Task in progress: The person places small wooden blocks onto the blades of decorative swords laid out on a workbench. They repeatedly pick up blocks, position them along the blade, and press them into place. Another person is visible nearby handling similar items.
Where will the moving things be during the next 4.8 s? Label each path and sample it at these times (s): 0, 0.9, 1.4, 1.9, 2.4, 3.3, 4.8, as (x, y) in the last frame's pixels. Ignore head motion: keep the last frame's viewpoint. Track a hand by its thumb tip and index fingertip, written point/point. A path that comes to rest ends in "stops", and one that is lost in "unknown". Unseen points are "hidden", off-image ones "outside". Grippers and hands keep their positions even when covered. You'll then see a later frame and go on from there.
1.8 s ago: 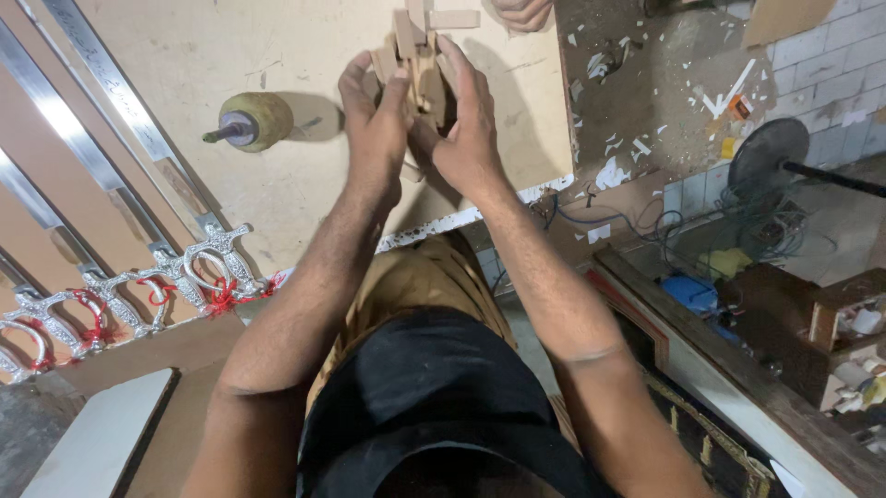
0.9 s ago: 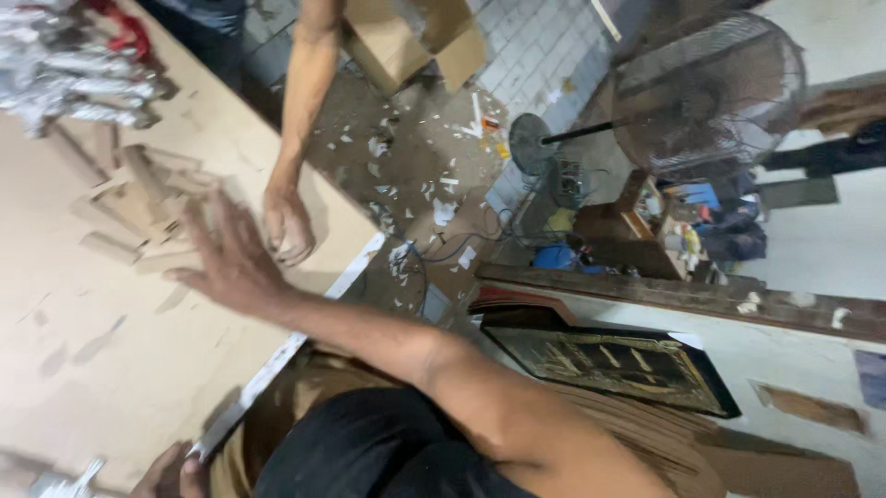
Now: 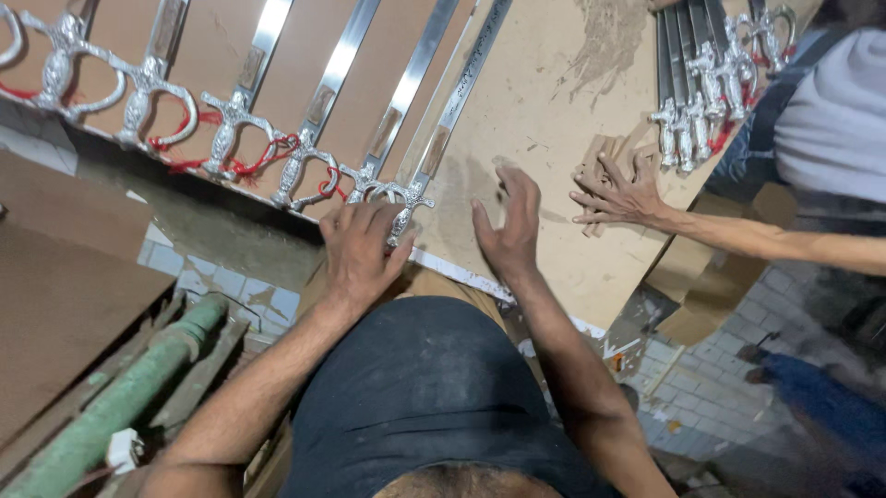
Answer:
small wooden block: (433, 152) (432, 167) (432, 161) (432, 166) (433, 164) (432, 161) (473, 104)
left hand: (410, 239)/(399, 208) (428, 189)/(413, 175) (444, 195)/(401, 173) (440, 188)/(420, 177) (435, 187)/(420, 179) (433, 184)/(420, 178) (490, 133)/(450, 94)
right hand: (476, 205)/(503, 172) (448, 161)/(432, 140) (450, 152)/(439, 135) (448, 158)/(437, 142) (448, 162)/(437, 143) (446, 164)/(435, 146) (545, 23)/outside

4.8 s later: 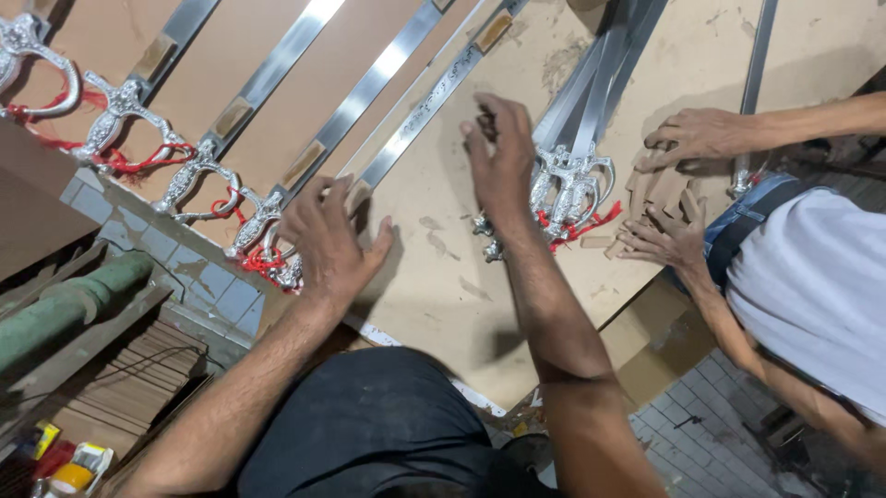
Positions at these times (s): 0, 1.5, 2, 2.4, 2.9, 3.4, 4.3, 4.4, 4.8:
small wooden block: (493, 30) (493, 90) (477, 85) (483, 76) (481, 77) (482, 74) stops
left hand: (385, 223)/(344, 180) (488, 103)/(461, 78) (485, 91)/(472, 69) stops
right hand: (467, 126)/(477, 95) (508, 76)/(504, 51) (496, 68)/(491, 50) (494, 73)/(486, 35) (493, 57)/(503, 49) stops

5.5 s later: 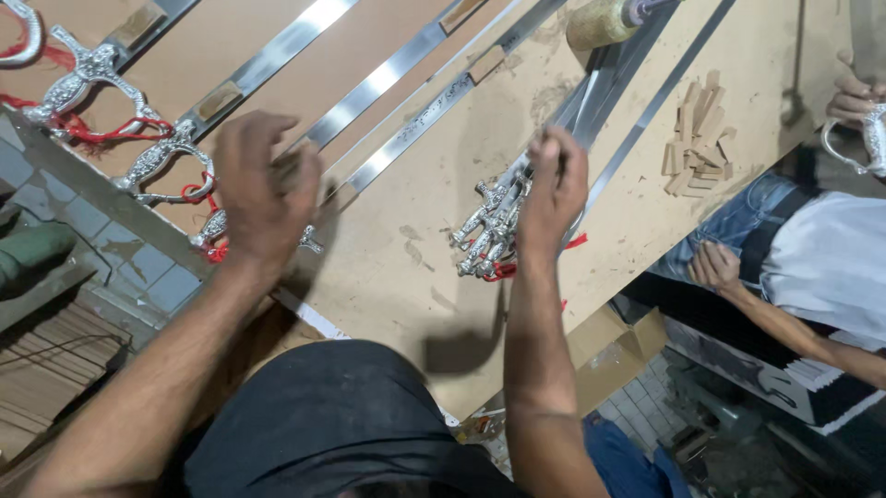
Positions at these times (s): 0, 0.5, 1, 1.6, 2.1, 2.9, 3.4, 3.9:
small wooden block: (288, 166) (288, 166) (288, 166) (251, 177) (252, 184) (262, 172) (258, 171) (250, 168)
left hand: (311, 157)/(290, 130) (244, 220)/(210, 195) (228, 199)/(210, 182) (141, 201)/(117, 178) (223, 213)/(195, 190) (219, 202)/(201, 190) (216, 198)/(199, 188) (214, 178)/(171, 150)
right hand: (551, 151)/(546, 138) (406, 272)/(410, 263) (293, 224)/(289, 199) (248, 177)/(216, 159) (252, 180)/(230, 167) (255, 153)/(254, 133) (248, 162)/(245, 133) (247, 162)/(239, 122)

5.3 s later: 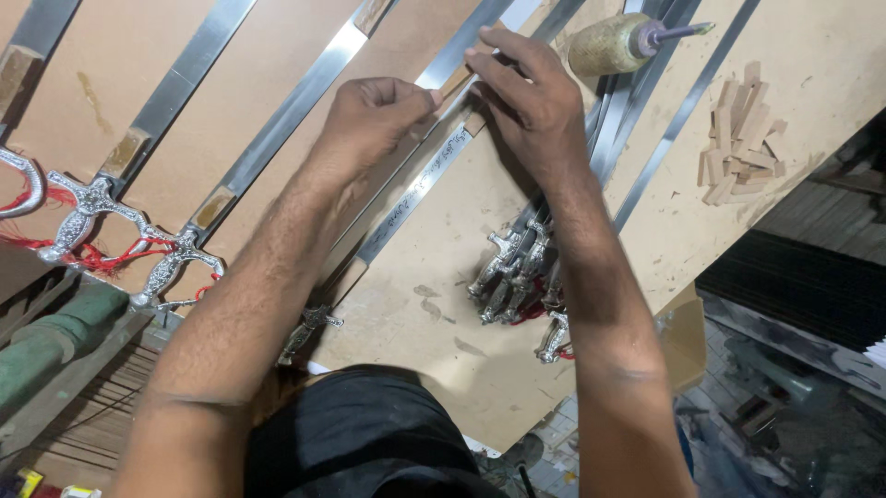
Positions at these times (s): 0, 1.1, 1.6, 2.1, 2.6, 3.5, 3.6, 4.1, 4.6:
small wooden block: (451, 91) (426, 67) (432, 60) (430, 60) (434, 58) (439, 60) (443, 57) (479, 102) hidden
left hand: (436, 98)/(429, 111) (426, 101)/(408, 81) (423, 96)/(409, 85) (422, 92)/(409, 79) (427, 91)/(414, 81) (426, 78)/(414, 84) (425, 76)/(414, 84) (327, 129)/(327, 100) (164, 274)/(149, 257)
right hand: (473, 87)/(476, 53) (449, 58)/(443, 41) (471, 30)/outside (452, 39)/(461, 24) (454, 37)/(466, 30) (457, 40)/(472, 22) (472, 29)/outside (490, 353)/(500, 337) (440, 410)/(454, 395)

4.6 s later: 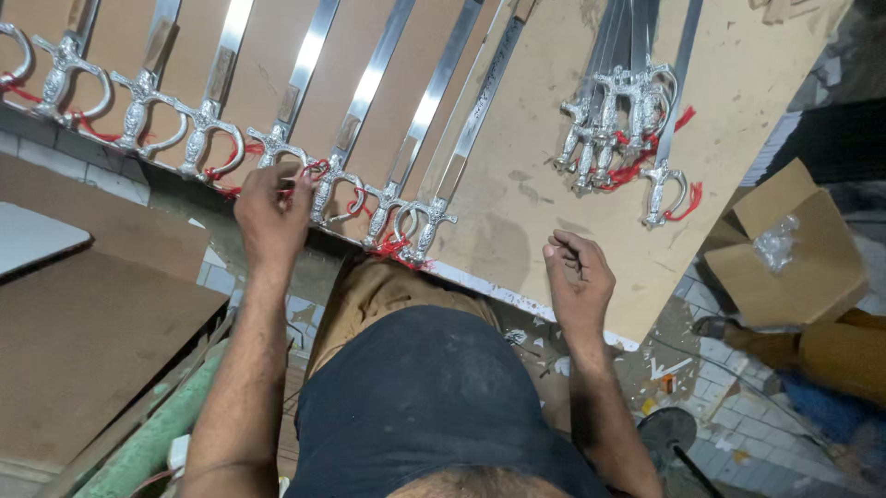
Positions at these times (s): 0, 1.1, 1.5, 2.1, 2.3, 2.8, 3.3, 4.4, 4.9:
small wooden block: (347, 137) (301, 160) (316, 146) (311, 144) (311, 144) (309, 145) (310, 145) (317, 143) (304, 129)
left hand: (304, 178)/(293, 168) (287, 145)/(299, 154) (267, 119)/(273, 113) (294, 138)/(290, 131) (294, 135)/(290, 134) (292, 134)/(291, 135) (293, 136)/(290, 136) (297, 133)/(295, 135) outside
right hand: (549, 252)/(558, 236) (278, 169)/(308, 128) (303, 161)/(312, 117) (304, 162)/(310, 117) (312, 150)/(317, 122) (304, 149)/(315, 129) (303, 147)/(315, 128) (310, 150)/(319, 142) (313, 151)/(331, 140)

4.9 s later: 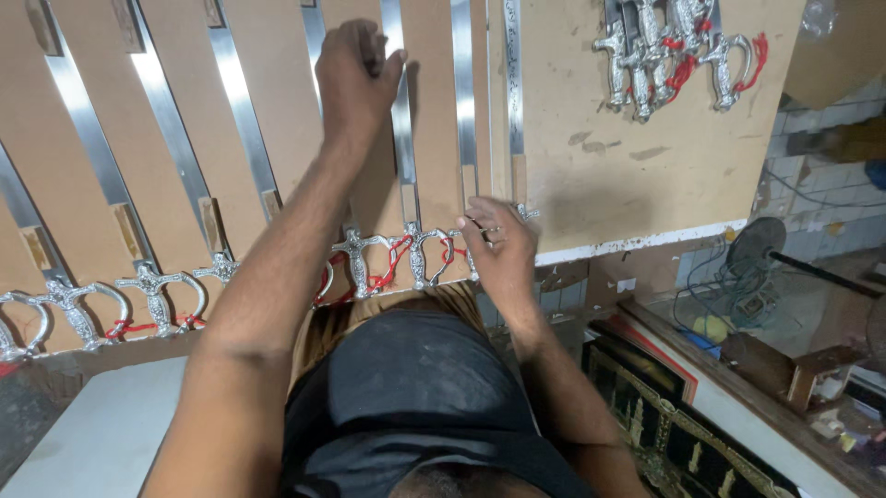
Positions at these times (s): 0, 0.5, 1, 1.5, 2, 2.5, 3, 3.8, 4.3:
left hand: (403, 49)/(374, 29) outside outside outside outside outside outside outside outside
right hand: (463, 220)/(473, 200) (465, 139)/(472, 120) (406, 20)/(412, 4) (410, 4)/outside outside outside outside (449, 150)/(451, 139) (414, 139)/(417, 128)

